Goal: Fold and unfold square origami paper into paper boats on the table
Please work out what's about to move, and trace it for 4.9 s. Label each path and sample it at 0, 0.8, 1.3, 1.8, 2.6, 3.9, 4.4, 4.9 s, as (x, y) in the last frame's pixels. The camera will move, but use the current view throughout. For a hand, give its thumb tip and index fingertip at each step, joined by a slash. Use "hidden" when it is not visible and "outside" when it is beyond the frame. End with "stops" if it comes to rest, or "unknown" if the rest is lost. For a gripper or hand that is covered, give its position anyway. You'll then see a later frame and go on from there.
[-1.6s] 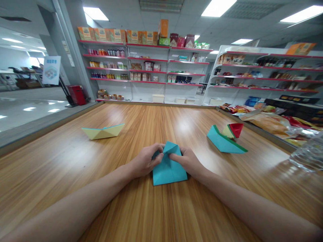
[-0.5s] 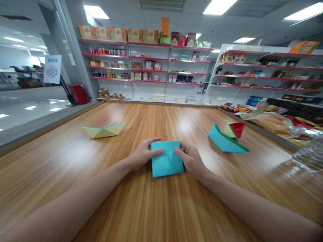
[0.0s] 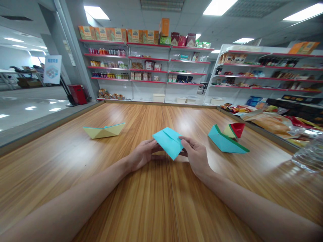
light blue origami paper: (169, 143) (163, 145) (164, 152) (166, 162) (164, 170) (172, 148) (166, 142) (170, 146)
left hand: (159, 141)/(166, 140) (159, 145)/(162, 142) (161, 145)/(166, 142) (165, 154)/(170, 140) (164, 149)/(162, 154) (165, 149)/(164, 152) (159, 143)/(158, 148) (163, 146)/(161, 151)
right hand: (181, 141)/(178, 139) (175, 153)/(165, 150) (170, 160)/(161, 157) (166, 157)/(165, 158) (167, 156)/(168, 154) (170, 151)/(168, 146) (168, 155)/(170, 167) (174, 147)/(176, 137)

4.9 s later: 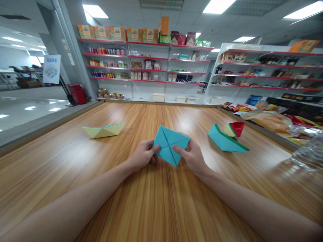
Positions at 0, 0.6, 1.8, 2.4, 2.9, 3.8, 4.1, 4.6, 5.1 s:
light blue origami paper: (171, 145) (160, 149) (166, 154) (170, 163) (170, 165) (167, 151) (164, 142) (168, 151) (166, 159)
left hand: (163, 146)/(161, 150) (155, 141)/(160, 138) (168, 152)/(168, 155) (166, 155)/(159, 170) (168, 158)/(159, 169) (165, 148)/(159, 160) (161, 143)/(159, 154) (165, 150)/(168, 149) (173, 173)/(173, 160)
right hand: (174, 146)/(176, 136) (174, 153)/(164, 154) (167, 153)/(168, 146) (177, 142)/(177, 145) (174, 145)/(178, 160) (167, 155)/(171, 173) (167, 154)/(170, 171) (170, 153)/(172, 165) (166, 157)/(161, 157)

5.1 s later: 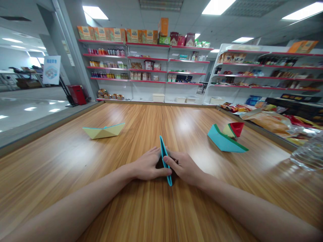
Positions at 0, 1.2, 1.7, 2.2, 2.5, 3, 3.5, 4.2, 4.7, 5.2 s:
light blue origami paper: (166, 160) (165, 152) (165, 147) (165, 151) (165, 152) (163, 157) (163, 159) (160, 158) (152, 154) (157, 143)
left hand: (172, 173)/(172, 161) (164, 154)/(168, 138) (162, 150)/(168, 144) (167, 154)/(167, 145) (168, 154)/(166, 153) (166, 152)/(168, 154) (167, 152)/(168, 151) (160, 143)/(161, 145) (145, 131)/(148, 133) (158, 146)/(161, 138)
right hand: (165, 158)/(161, 158) (173, 148)/(167, 148) (173, 147)/(171, 137) (166, 161)/(165, 149) (166, 162)/(167, 157) (170, 152)/(164, 150) (172, 153)/(166, 146) (171, 151)/(172, 149) (164, 162)/(172, 167) (168, 155)/(179, 162)

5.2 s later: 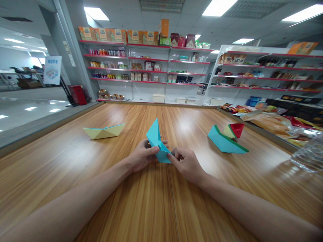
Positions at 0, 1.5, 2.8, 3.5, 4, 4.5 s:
light blue origami paper: (158, 144) (160, 176) (165, 168) (160, 181) (162, 172) (165, 167)
left hand: (159, 147)/(162, 138) (166, 142)/(159, 160) (166, 143)/(161, 161) (173, 148)/(173, 169) (173, 154)/(173, 154) (162, 144)/(164, 154)
right hand: (169, 155)/(179, 163) (163, 166)/(168, 190) (167, 157)/(173, 177) (178, 145)/(182, 162) (177, 145)/(179, 160) (172, 156)/(165, 152)

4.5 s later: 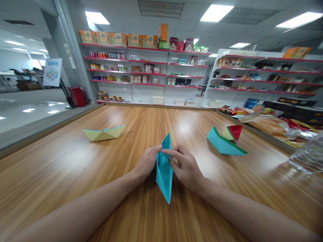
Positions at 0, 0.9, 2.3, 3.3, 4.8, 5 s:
light blue origami paper: (165, 169) hidden (155, 156) stops
blue and green nested paper boats: (225, 145) (210, 134) (173, 155) stops
right hand: (171, 159)/(165, 154) (208, 136)/(216, 129) (173, 159)/(172, 146) (172, 161)/(174, 155) (174, 160)/(176, 157) (173, 160)/(176, 157)

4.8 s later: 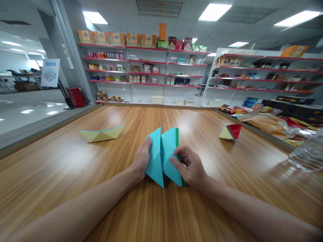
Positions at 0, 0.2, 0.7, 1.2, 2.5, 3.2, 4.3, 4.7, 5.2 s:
light blue origami paper: (155, 158) (155, 157) (155, 157) (158, 162) (161, 161) (158, 154) (203, 132) (213, 141) (213, 141)
blue and green nested paper boats: (172, 156) (171, 156) (172, 158) (173, 156) (172, 155) (163, 143) (208, 127) (216, 136) (216, 136)
yellow and blue nested paper boats: (102, 135) (102, 135) (102, 135) (102, 135) (102, 135) (102, 135) (102, 135) (147, 139) (168, 147)
left hand: (151, 137)/(157, 143) (152, 136)/(156, 144) (152, 136)/(156, 141) (157, 138)/(162, 144) (161, 144)/(161, 150) (156, 142)/(155, 144) (126, 134)/(117, 122) (144, 145)/(146, 148) (160, 141)/(160, 142)
right hand: (172, 160)/(174, 157) (172, 160)/(174, 158) (171, 162)/(174, 160) (172, 163)/(175, 164) (163, 178)/(164, 149) (160, 179)/(163, 148) (203, 139)/(216, 125) (178, 149)/(176, 139) (168, 166)/(162, 163)

